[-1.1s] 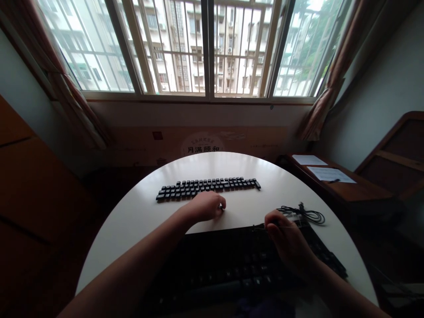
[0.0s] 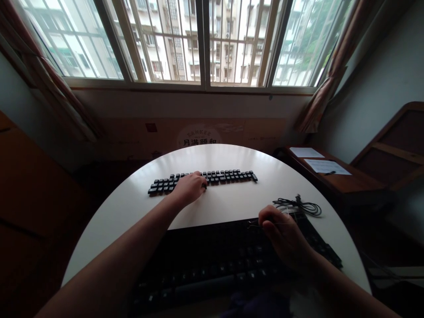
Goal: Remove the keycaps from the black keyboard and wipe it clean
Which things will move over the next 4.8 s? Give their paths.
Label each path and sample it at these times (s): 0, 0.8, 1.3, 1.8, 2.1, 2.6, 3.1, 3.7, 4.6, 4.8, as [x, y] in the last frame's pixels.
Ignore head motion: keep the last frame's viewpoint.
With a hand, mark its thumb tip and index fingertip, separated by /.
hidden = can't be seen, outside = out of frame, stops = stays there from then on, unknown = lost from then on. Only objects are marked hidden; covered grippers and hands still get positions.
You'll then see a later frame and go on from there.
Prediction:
wire keycap puller: [268, 224] [267, 225] [267, 225] [260, 224] [258, 226] [259, 240] [260, 239] [273, 215] [294, 213] [289, 217]
small black keycap: hidden hidden hidden hidden hidden hidden hidden [251, 216] [245, 205] [251, 212]
left hand: [203, 188]/[206, 186] [204, 187]/[205, 185] [209, 176]/[206, 176] [244, 215]/[236, 218] [245, 217]/[237, 223] [245, 216]/[237, 223] [244, 216]/[237, 223] [247, 207]/[243, 213] [247, 203]/[245, 212] [257, 209]/[251, 218]
right hand: [260, 223]/[260, 228] [259, 225]/[260, 231] [262, 224]/[261, 230] [253, 233]/[255, 241] [251, 232]/[253, 241] [246, 252]/[251, 256] [247, 255]/[250, 257] [268, 213]/[264, 219] [276, 210]/[265, 209] [262, 213]/[255, 204]

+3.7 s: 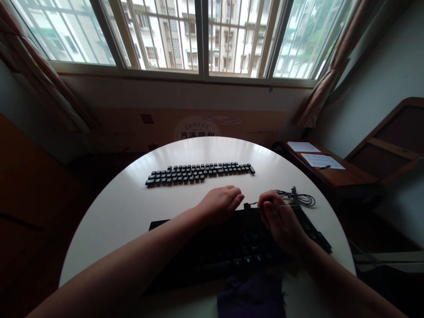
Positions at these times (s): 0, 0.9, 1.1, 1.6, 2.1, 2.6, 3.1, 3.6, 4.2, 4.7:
wire keycap puller: [269, 205] [289, 203] [285, 207] hidden hidden hidden hidden [278, 199] [270, 223] [262, 227]
small black keycap: [247, 207] [242, 196] [248, 202] [228, 193] [210, 183] [207, 180] stops
left hand: [243, 198]/[240, 204] [244, 194]/[242, 203] [254, 199]/[247, 208] [215, 202]/[204, 208] [210, 209]/[197, 218] [211, 211]/[198, 218] [212, 215]/[199, 218] [212, 213]/[199, 217] [217, 214]/[203, 220] [217, 214]/[203, 219]
right hand: [264, 204]/[260, 209] [272, 201]/[261, 199] [258, 203]/[252, 195] [230, 197]/[228, 192] [211, 183]/[209, 181] [209, 181]/[207, 180] [207, 181]/[206, 177] [282, 180]/[258, 190] [261, 208]/[264, 228] [254, 216]/[262, 237]

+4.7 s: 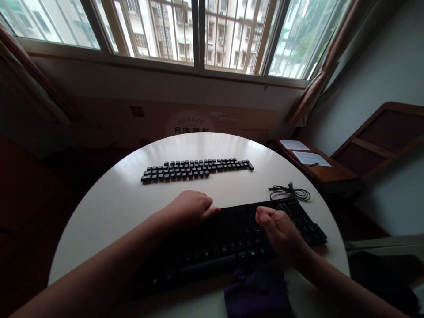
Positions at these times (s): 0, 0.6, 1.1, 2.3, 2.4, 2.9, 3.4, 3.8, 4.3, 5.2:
wire keycap puller: [266, 221] [278, 221] [263, 212] hidden hidden hidden hidden hidden hidden [279, 215]
small black keycap: hidden [253, 227] [231, 207] [207, 178] [210, 169] [212, 177] [212, 175] stops
left hand: [219, 210]/[204, 215] [220, 209]/[203, 216] [229, 210]/[220, 214] [208, 178]/[210, 193] [213, 188]/[207, 199] [215, 205]/[205, 212] [215, 205]/[205, 212] [216, 205]/[204, 212] [216, 202]/[205, 213] [218, 200]/[206, 210]
right hand: [258, 210]/[266, 230] [275, 200]/[277, 221] [251, 209]/[256, 222] [209, 182]/[205, 180] [212, 177]/[208, 174] [214, 179]/[210, 177] [212, 176]/[209, 171] [212, 175]/[210, 172] [224, 148]/[217, 154] [268, 201]/[273, 219]

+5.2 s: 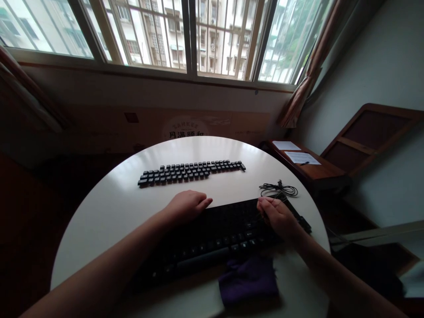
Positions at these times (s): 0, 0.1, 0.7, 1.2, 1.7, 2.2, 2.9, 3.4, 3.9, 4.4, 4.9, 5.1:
wire keycap puller: [267, 210] [267, 211] [263, 219] [270, 210] [226, 178] hidden hidden hidden hidden hidden hidden hidden
wide black keycap: hidden hidden hidden [251, 214] [207, 187] [203, 177] [210, 183] [215, 182] [214, 178] [213, 175] stops
left hand: [212, 200]/[201, 210] [212, 200]/[201, 210] [212, 200]/[201, 211] [212, 203]/[202, 211] [210, 193]/[208, 187] [202, 183]/[197, 180] [208, 192]/[202, 187] [208, 200]/[202, 205] [209, 201]/[202, 206] stops
right hand: [257, 198]/[262, 214] [256, 198]/[262, 214] [254, 211]/[261, 225] [267, 195]/[268, 210] [210, 181]/[217, 192] [215, 148]/[218, 161] [216, 185]/[213, 184] [218, 183]/[217, 180] [217, 179]/[214, 179] [214, 174]/[212, 175] [213, 174]/[211, 172] [213, 163]/[214, 167]

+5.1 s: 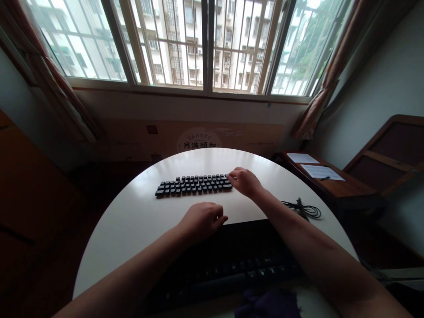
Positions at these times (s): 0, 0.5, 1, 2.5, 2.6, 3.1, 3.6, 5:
wire keycap puller: hidden [279, 186] [320, 226] [330, 232] [331, 232] [324, 202] [238, 202] hidden
small black keycap: hidden hidden hidden hidden hidden [315, 210] [227, 211] [231, 183]
left hand: [226, 219]/[218, 223] [228, 226]/[218, 228] [229, 228]/[218, 228] [228, 227]/[217, 226] [228, 227]/[217, 226] [228, 222]/[219, 224] [230, 212]/[230, 217] [228, 208]/[223, 212]
right hand: [228, 176]/[229, 179] [272, 170]/[263, 185] [312, 211]/[312, 225] [319, 222]/[318, 236] [323, 220]/[322, 234] [316, 185]/[312, 199] [235, 209]/[237, 215] [234, 189]/[230, 189]

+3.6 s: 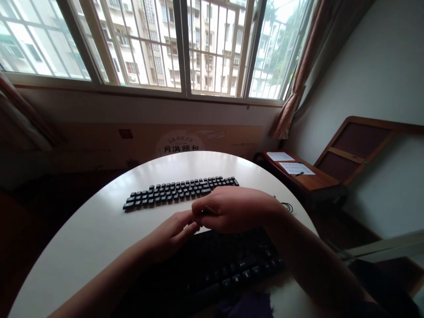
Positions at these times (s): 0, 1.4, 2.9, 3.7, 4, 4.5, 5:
wire keycap puller: [207, 212] hidden hidden [283, 217] [302, 228] [297, 222] [296, 224]
small black keycap: [198, 223] [204, 191] [213, 192] stops
left hand: [202, 223]/[204, 227] [201, 218]/[198, 222] [203, 241]/[203, 237] [204, 239]/[203, 235] stops
right hand: [203, 221]/[206, 227] [208, 197]/[204, 197] [215, 193]/[213, 190] [277, 210]/[274, 212] [295, 214]/[295, 224] [287, 214]/[288, 222] [286, 219]/[289, 230]

